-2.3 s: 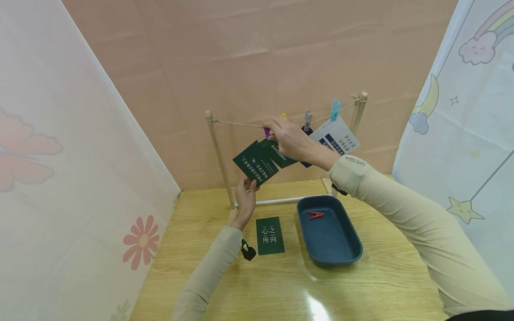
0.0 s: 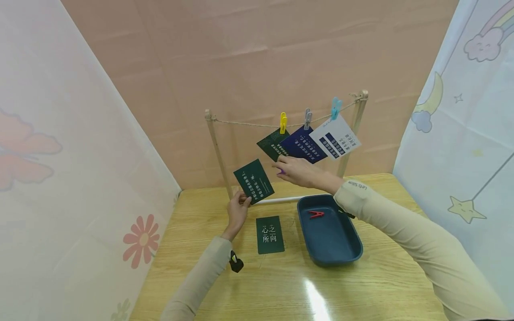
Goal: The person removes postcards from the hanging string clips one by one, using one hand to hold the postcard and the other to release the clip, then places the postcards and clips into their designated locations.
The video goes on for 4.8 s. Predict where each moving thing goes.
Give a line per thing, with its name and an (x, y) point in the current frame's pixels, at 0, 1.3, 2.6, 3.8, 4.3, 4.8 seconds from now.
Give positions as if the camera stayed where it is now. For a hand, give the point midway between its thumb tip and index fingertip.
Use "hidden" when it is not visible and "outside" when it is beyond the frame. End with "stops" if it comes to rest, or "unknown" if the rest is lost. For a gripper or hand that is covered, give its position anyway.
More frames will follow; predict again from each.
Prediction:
dark teal postcard with white text: (254, 182) (259, 193) (264, 207) (267, 222) (267, 228) (269, 232)
purple clip: (282, 172) hidden (303, 199) (311, 214) (316, 221) (316, 222)
left hand: (253, 197) (255, 208) (259, 221) (259, 235) (260, 240) (261, 243)
right hand: (278, 172) (291, 186) (305, 197) (316, 215) (323, 222) (324, 223)

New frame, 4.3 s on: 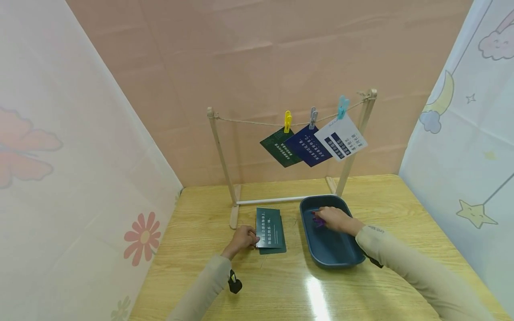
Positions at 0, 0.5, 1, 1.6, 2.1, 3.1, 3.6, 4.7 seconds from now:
left hand: (262, 241) (263, 244) (263, 246) (262, 246) (260, 244) (271, 216) (275, 208) (282, 193)
right hand: (326, 223) (327, 224) (326, 224) (325, 222) (326, 221) (313, 208) (312, 200) (300, 163)

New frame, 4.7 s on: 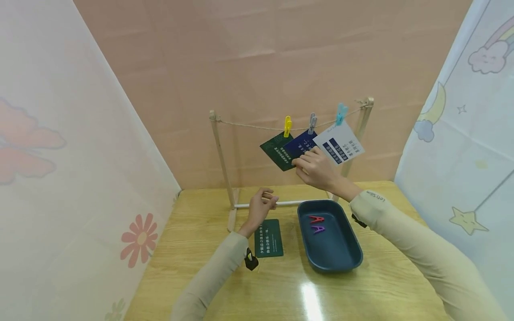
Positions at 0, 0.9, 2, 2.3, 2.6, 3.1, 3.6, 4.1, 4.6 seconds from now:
left hand: (280, 196) (282, 189) (278, 183) (281, 180) (283, 173) stops
right hand: (299, 166) (294, 137) (289, 118) (289, 117) (290, 117) (290, 119) stops

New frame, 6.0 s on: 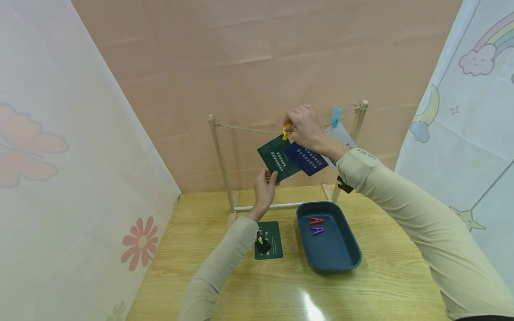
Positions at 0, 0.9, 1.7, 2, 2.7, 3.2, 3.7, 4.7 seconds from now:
dark green postcard with white text: (279, 160) (276, 163) (274, 165) (274, 165) (272, 166) stops
yellow clip: (287, 132) (286, 125) (290, 123) (290, 125) (290, 126) (292, 137) (291, 145) (291, 157)
left hand: (281, 172) (278, 177) (275, 178) (275, 178) (274, 180) stops
right hand: (291, 125) (291, 120) (296, 117) (299, 117) (298, 120) (299, 132) (295, 143) (295, 155)

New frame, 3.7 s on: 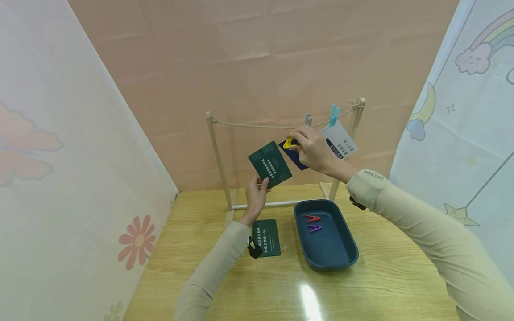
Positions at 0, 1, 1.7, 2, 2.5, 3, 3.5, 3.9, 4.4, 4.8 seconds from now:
dark green postcard with white text: (270, 166) (268, 167) (267, 175) (267, 176) (269, 182) (269, 187) (267, 192) (266, 196) (265, 200) (263, 203)
yellow clip: (289, 143) (289, 155) (290, 163) (292, 166) (293, 173) (298, 179) (304, 186) (308, 195) (309, 199) (310, 204)
left hand: (271, 180) (270, 181) (268, 188) (268, 191) (269, 196) (267, 202) (265, 205) (264, 210) (261, 215) (258, 218)
right hand: (293, 140) (293, 153) (290, 165) (290, 167) (291, 175) (297, 184) (302, 190) (305, 198) (309, 202) (312, 205)

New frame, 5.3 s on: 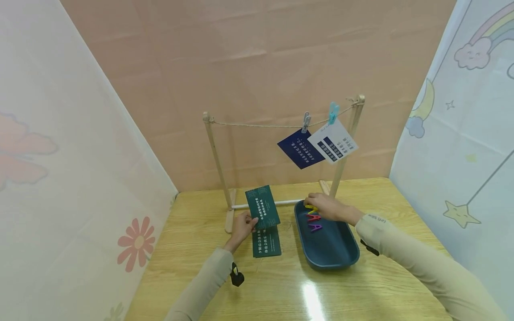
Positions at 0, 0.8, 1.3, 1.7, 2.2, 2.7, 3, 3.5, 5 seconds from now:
dark green postcard with white text: (263, 208) (261, 216) (263, 222) (264, 227) (264, 231) (266, 235) stops
yellow clip: (312, 209) (314, 221) (316, 228) (319, 235) stops
left hand: (259, 221) (257, 228) (257, 234) (258, 240) (258, 244) (259, 246) (259, 246) (255, 242) (261, 230)
right hand: (316, 209) (316, 224) (323, 230) (324, 237) (328, 238) (328, 240) (329, 242) (327, 241) (321, 222)

